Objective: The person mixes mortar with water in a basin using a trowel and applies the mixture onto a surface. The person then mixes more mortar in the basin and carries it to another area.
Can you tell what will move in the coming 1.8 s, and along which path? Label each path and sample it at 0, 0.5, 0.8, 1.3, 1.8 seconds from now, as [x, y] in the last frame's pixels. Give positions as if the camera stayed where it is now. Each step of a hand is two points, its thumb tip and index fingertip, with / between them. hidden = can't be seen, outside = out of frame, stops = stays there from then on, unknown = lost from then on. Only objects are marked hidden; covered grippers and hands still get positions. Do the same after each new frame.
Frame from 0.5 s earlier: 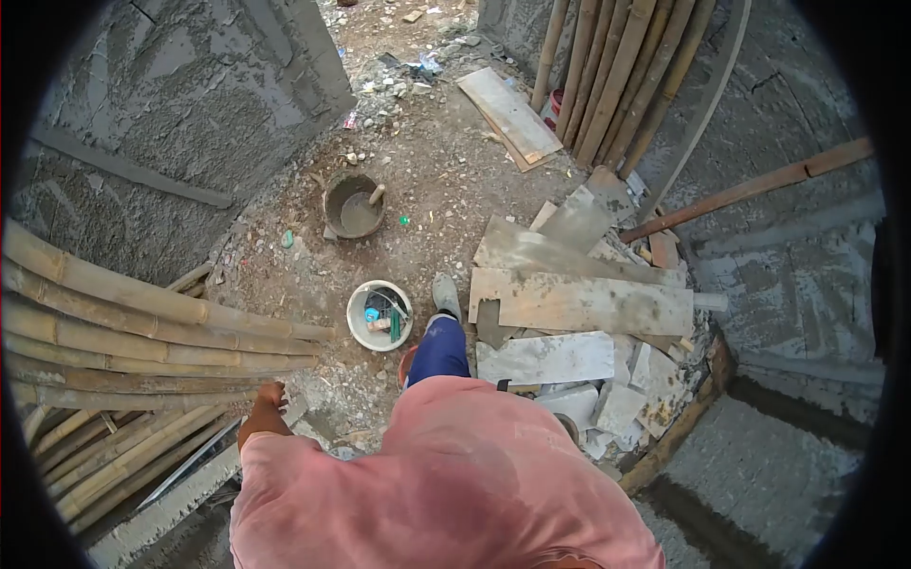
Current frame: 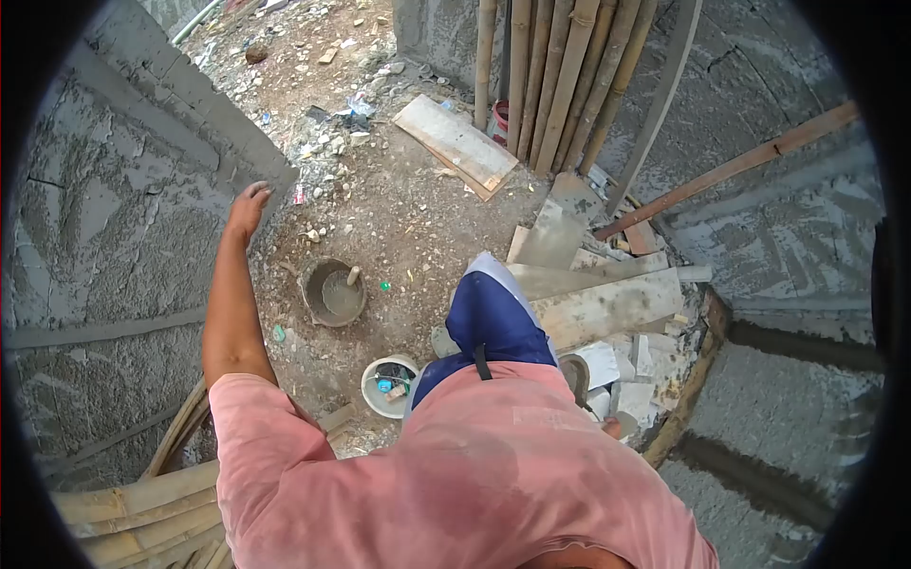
black bucket filled with mortar: [571, 378] [551, 275] [544, 268] [500, 262] [390, 222]
metal trowel: [623, 422] [595, 319] [579, 319] [485, 312] [341, 253]
left hand: [267, 196]/[266, 188] [259, 125]/[255, 132] [329, 112]/[323, 118] [457, 48]/[451, 44] [520, 78]/[517, 82]
right hand: [606, 407]/[600, 407] [577, 301]/[570, 301] [556, 298]/[549, 301] [482, 276]/[474, 280] [368, 231]/[362, 232]

